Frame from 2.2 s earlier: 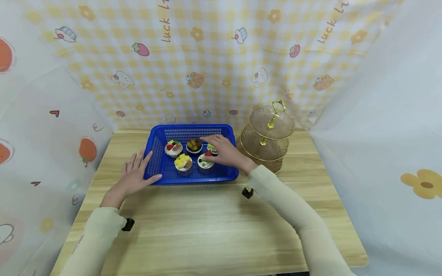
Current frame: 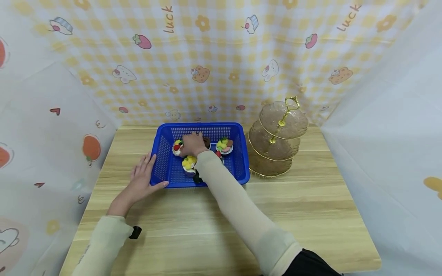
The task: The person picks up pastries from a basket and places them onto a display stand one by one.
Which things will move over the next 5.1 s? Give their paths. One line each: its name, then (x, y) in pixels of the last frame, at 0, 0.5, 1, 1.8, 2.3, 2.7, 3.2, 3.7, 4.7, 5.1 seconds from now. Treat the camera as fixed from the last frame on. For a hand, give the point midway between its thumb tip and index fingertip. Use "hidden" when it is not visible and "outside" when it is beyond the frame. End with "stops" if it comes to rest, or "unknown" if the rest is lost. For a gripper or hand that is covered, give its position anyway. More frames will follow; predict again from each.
white cream cake with strawberry: (180, 147) (181, 136) (209, 136) (272, 112) (275, 112) (275, 113) stops
right hand: (179, 151) (179, 138) (207, 135) (270, 112) (273, 113) (273, 115) (273, 116) (277, 114) (211, 132) (203, 136)

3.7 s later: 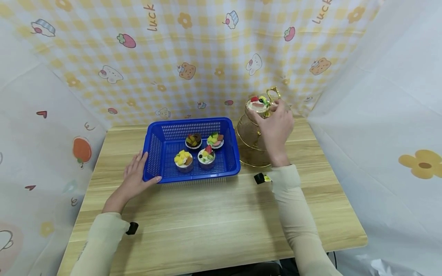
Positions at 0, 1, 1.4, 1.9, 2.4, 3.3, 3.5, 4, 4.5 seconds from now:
chocolate cake with fruit: (193, 141) (193, 141) (193, 141) (192, 141) (191, 140) (188, 132) (187, 130) (191, 129) (196, 131)
right hand: (260, 106) (200, 127) (192, 132) (189, 143) (189, 143) (186, 136) (186, 133) (188, 131) (194, 132)

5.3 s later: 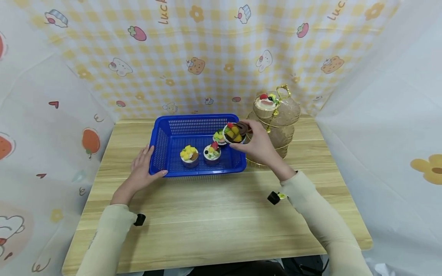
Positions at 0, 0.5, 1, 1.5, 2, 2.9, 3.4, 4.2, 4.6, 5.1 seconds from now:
chocolate cake with fruit: (236, 133) (270, 125) (296, 112) (295, 107) (293, 109) stops
right hand: (233, 134) (268, 126) (292, 113) (292, 106) (289, 107) (298, 103) (303, 115) (228, 132) (217, 123) (216, 131)

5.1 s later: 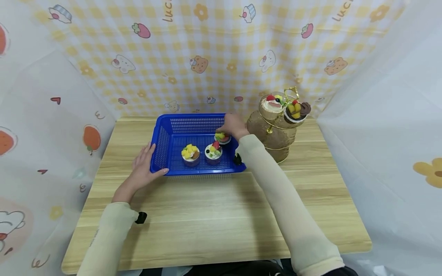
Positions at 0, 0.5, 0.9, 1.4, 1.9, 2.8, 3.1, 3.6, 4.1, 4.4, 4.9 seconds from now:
pink cake with green and yellow fruit: (222, 137) (222, 138) (221, 137) (220, 137) (219, 136) (218, 125) (221, 124) (233, 126) (249, 129) (255, 129) (262, 129)
right hand: (218, 130) (215, 135) (215, 137) (216, 138) (216, 138) (213, 126) (217, 125) (231, 125) (248, 127) (251, 128) (258, 130)

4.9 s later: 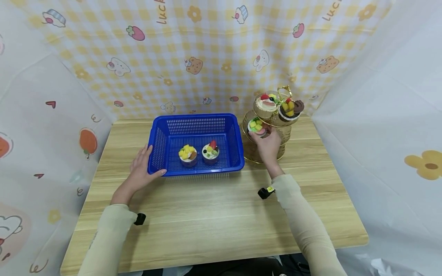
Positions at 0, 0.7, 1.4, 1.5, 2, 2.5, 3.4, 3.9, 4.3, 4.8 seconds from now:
right hand: (253, 129) (254, 130) (254, 131) (254, 130) (260, 134) (246, 136) (199, 135) (186, 147) (184, 152) (184, 154)

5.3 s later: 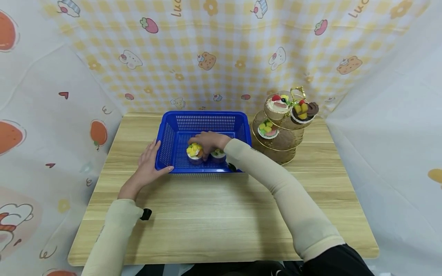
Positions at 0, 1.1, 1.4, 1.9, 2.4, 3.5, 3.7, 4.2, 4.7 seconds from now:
cake with yellow mango topping: (195, 153) (190, 140) (194, 134) (201, 130) (219, 136) (292, 146) (295, 144) (296, 139) (294, 134)
right hand: (192, 153) (187, 139) (190, 134) (198, 129) (216, 136) (291, 146) (294, 144) (295, 138) (294, 133)

